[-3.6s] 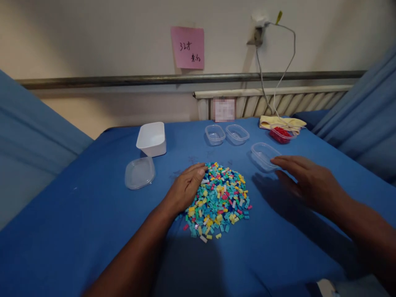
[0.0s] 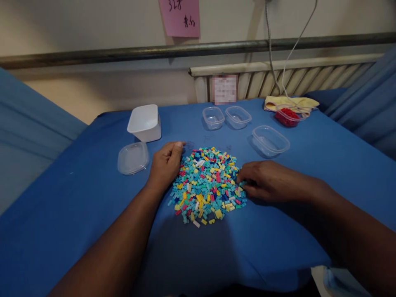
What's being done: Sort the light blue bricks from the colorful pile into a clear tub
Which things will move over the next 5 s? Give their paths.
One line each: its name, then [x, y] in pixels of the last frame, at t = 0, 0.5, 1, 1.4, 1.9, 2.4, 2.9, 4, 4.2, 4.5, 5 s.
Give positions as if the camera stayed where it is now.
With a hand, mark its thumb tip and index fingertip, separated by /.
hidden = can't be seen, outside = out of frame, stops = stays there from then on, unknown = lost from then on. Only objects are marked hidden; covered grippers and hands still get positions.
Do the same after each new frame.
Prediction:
light blue brick: [241, 183] [276, 133] hidden hidden hidden hidden hidden hidden hidden hidden hidden
left hand: [183, 142]/[187, 145] [182, 143]/[187, 145] [185, 144]/[187, 146] [206, 164]/[209, 160] [219, 182]/[221, 178] stops
right hand: [245, 188]/[240, 189] [271, 139]/[271, 135] [248, 194]/[248, 200] [248, 195]/[252, 199] [242, 169]/[237, 169] [244, 174]/[238, 174] [251, 154]/[247, 152] [237, 168]/[234, 167] [237, 168]/[235, 169] [239, 167]/[236, 169] [257, 143]/[250, 139]

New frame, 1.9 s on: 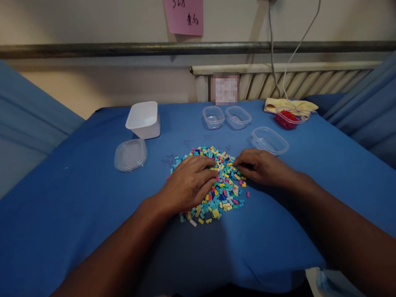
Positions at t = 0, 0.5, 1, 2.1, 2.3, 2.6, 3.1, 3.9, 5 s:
right hand: [240, 170]/[235, 170] [242, 174]/[236, 174] [250, 154]/[246, 153] [236, 168]/[232, 167] [235, 168]/[234, 170] [237, 167]/[235, 169] [256, 144]/[249, 140] [239, 165]/[234, 169] [260, 144]/[254, 143]

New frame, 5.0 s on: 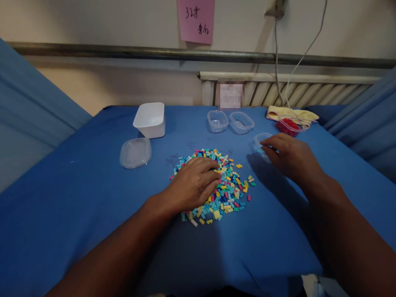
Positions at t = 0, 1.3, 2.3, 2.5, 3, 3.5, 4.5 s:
light blue brick: hidden hidden [245, 164] [274, 139] hidden hidden hidden
left hand: [219, 182]/[222, 179] [221, 183]/[222, 179] [220, 183]/[222, 179] [222, 186]/[226, 183] [223, 191]/[225, 188] [229, 221]/[233, 207] [205, 158]/[207, 163]
right hand: [262, 149]/[257, 148] [242, 173]/[240, 176] [253, 166]/[250, 168] [275, 143]/[271, 142] [256, 165]/[250, 166] [249, 199]/[249, 205] [237, 205]/[230, 207]

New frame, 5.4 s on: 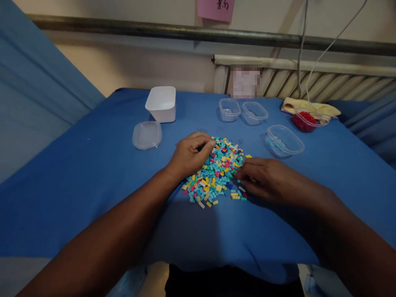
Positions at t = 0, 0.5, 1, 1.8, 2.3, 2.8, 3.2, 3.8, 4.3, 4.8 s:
light blue brick: hidden hidden hidden hidden [226, 191] [264, 149] [291, 135] hidden hidden hidden
right hand: [241, 186]/[241, 189] [241, 190]/[241, 195] [238, 194]/[240, 202] [236, 192]/[238, 202] [236, 193]/[237, 202] [268, 151]/[265, 149] [293, 137]/[288, 133] [246, 176]/[239, 181] [252, 176]/[250, 178] [247, 185]/[241, 184]

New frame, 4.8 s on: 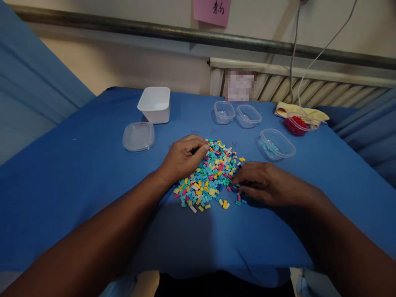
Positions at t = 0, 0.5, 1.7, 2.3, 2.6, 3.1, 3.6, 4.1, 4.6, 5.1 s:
right hand: [241, 189]/[235, 188] [237, 193]/[231, 195] [242, 177]/[239, 182] [236, 180]/[230, 181] [239, 181]/[235, 185] [241, 181]/[235, 187] [278, 143]/[272, 140] [272, 142]/[265, 140] [236, 167]/[228, 167] [243, 169]/[235, 172]

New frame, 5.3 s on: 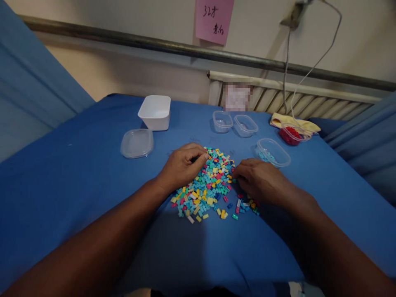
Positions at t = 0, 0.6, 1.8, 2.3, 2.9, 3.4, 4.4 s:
light blue brick: hidden hidden hidden hidden [243, 168] [272, 147] hidden
right hand: [241, 179]/[235, 182] [242, 178]/[236, 180] [244, 177]/[235, 178] [239, 179]/[237, 185] [248, 168]/[244, 169] [274, 149]/[267, 147] [244, 190]/[234, 194]

